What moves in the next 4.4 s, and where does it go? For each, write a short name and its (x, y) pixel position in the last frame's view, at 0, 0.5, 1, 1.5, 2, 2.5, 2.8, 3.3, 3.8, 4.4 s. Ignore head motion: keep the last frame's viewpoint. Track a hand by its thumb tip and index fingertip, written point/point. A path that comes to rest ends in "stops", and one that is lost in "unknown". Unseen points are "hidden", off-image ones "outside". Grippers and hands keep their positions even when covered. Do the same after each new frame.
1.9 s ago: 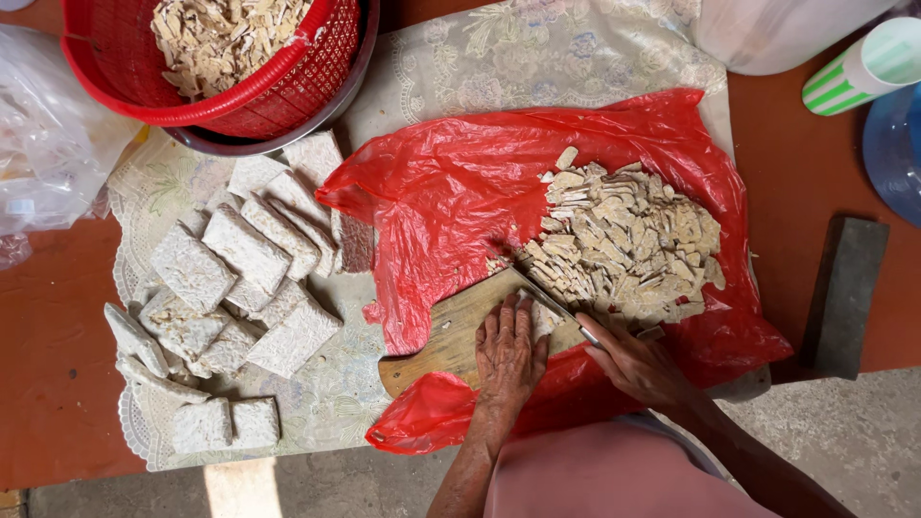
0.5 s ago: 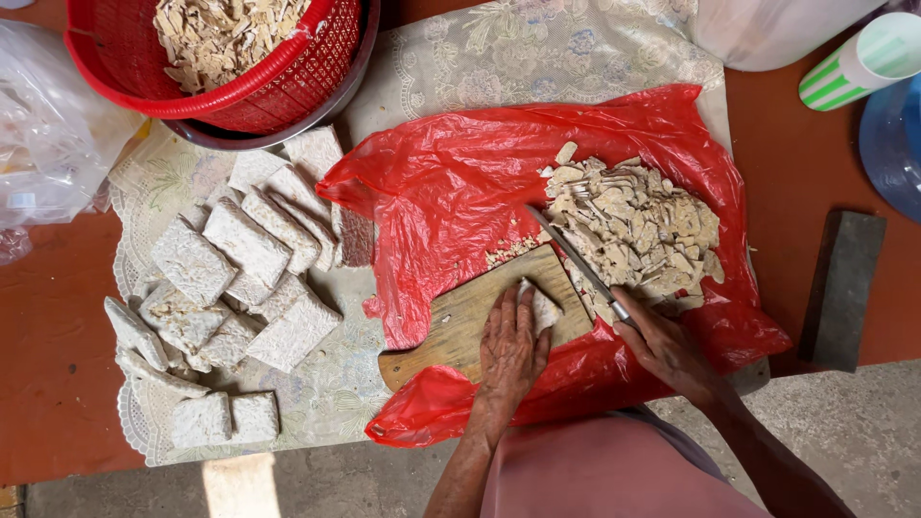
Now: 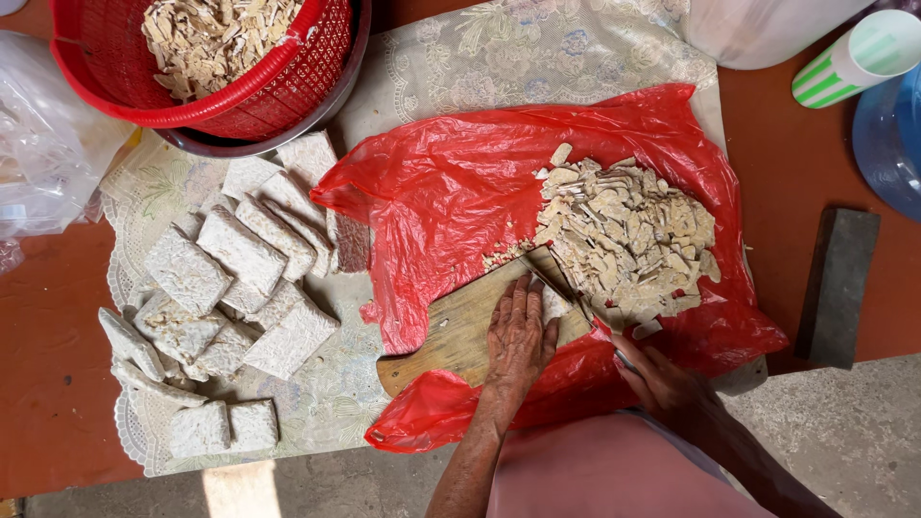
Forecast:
kitchen knife: (578, 305) (579, 307) (580, 303) (568, 292) (553, 289) (556, 300) (573, 305) (567, 285) (547, 303) (541, 301)
left hand: (553, 322)/(536, 282) (552, 320)/(533, 282) (547, 327)/(529, 285) (547, 324)/(531, 285) (547, 324)/(530, 288) (548, 325)/(530, 289) (548, 325)/(528, 291) (542, 324)/(526, 293) (535, 317)/(527, 298) (536, 318)/(527, 304)
right hand: (623, 371)/(616, 331) (630, 382)/(622, 338) (614, 367)/(605, 327) (597, 345)/(592, 307) (595, 353)/(590, 313) (600, 359)/(592, 320) (619, 382)/(609, 337) (601, 341)/(597, 302) (597, 368)/(590, 330) (594, 366)/(587, 331)

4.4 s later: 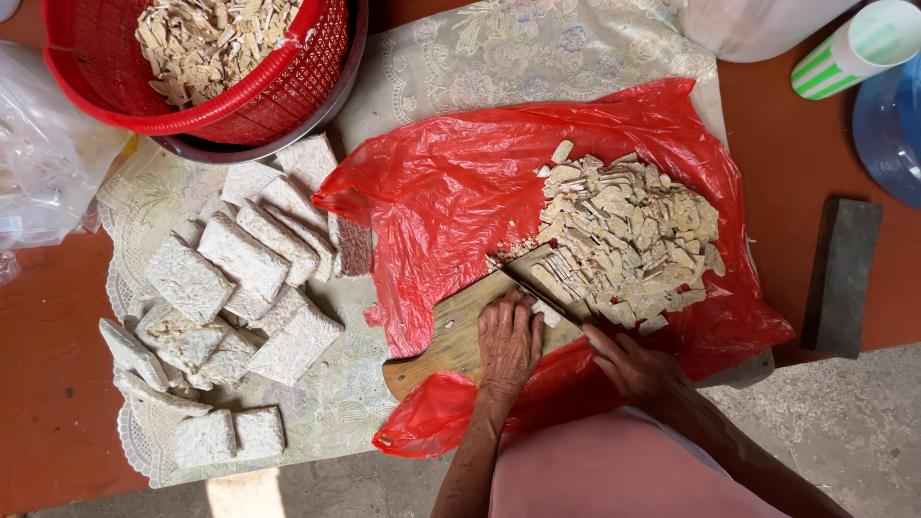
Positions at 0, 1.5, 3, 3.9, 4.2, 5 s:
kitchen knife: (544, 299) (564, 310) (538, 305) (575, 225) (560, 290) (579, 269)
small white tempeh piece: (544, 311) (545, 302) (527, 302) hidden hidden hidden
left hand: (540, 316)/(530, 302) (541, 306)/(533, 292) (534, 313)/(527, 300) (484, 307)/(469, 280) (490, 304)/(474, 277) (499, 293)/(485, 272)
right hand: (599, 363)/(591, 327) (605, 376)/(602, 333) (571, 363)/(569, 324) (602, 280)/(605, 245) (602, 343)/(599, 302) (611, 315)/(604, 274)

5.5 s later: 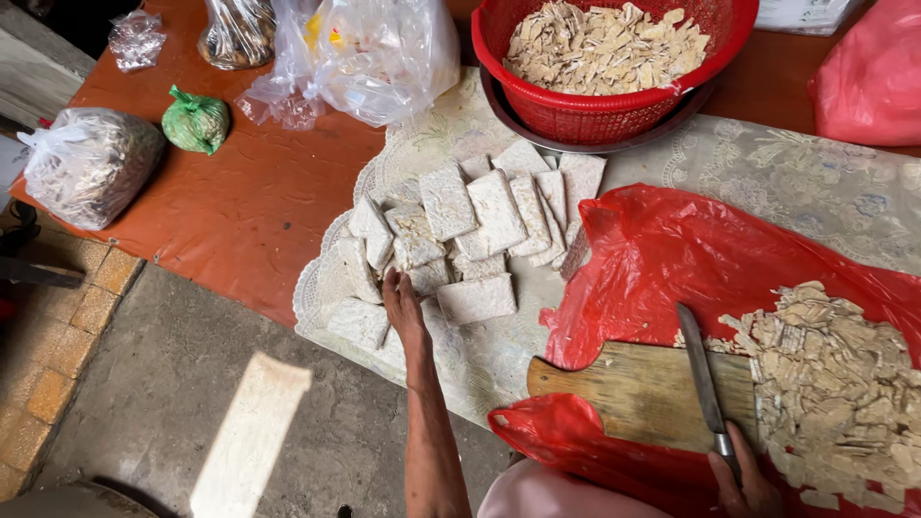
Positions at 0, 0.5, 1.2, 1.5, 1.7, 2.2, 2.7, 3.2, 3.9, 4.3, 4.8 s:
kitchen knife: (705, 386) (707, 385) (684, 387) (699, 388) (718, 433) (671, 438) (661, 437) (698, 430) (707, 463) (702, 408) (701, 412)
white tempeh block: (413, 235) (415, 231) (478, 299) (650, 415) (668, 402) (682, 411) (675, 413) (668, 402) (687, 402) (690, 400) (695, 401)
left hand: (399, 272)/(386, 259) (418, 203)/(392, 207) (469, 337)/(465, 311) (625, 399)/(631, 383) (627, 360)/(637, 343) (657, 350)/(658, 339) (681, 342)/(680, 320) (631, 431)/(673, 399) (661, 428)/(675, 376) stops
right hand: (703, 451)/(703, 411) (706, 444)/(726, 408) (687, 447)/(706, 411) (702, 465)/(719, 432) (711, 497)/(732, 455) outside/(717, 468) (691, 496)/(696, 457) (722, 513)/(736, 472) outside/(742, 516) (706, 493)/(725, 456) (698, 490)/(719, 453)

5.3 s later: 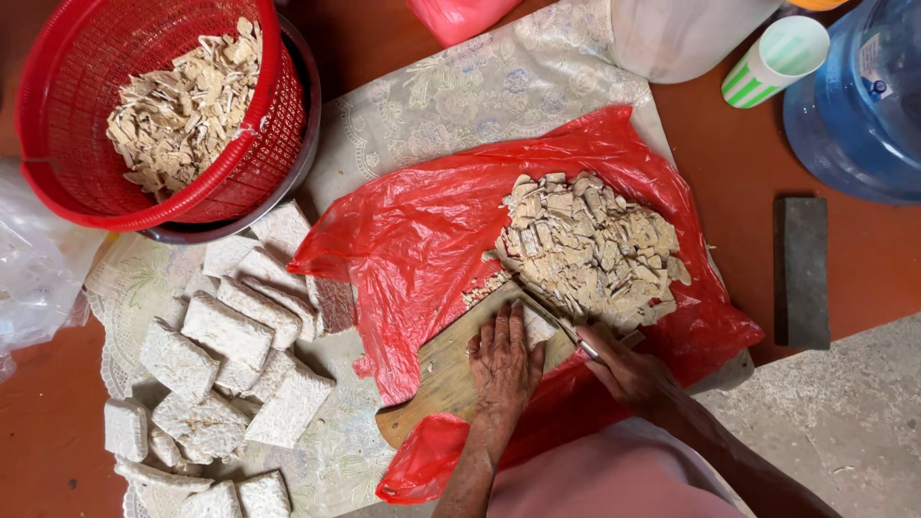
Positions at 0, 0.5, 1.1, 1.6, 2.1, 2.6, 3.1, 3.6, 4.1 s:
kitchen knife: (554, 311) (553, 314) (560, 316) (557, 312) (557, 314) (551, 316) (534, 317) (556, 314) (544, 318)
right hand: (593, 371)/(585, 333) (588, 366)/(580, 329) (596, 369)/(587, 331) (588, 362)/(578, 325) (589, 361)/(579, 326) (582, 365)/(573, 330) (573, 362)/(561, 324) (584, 360)/(577, 320) (593, 371)/(583, 333)

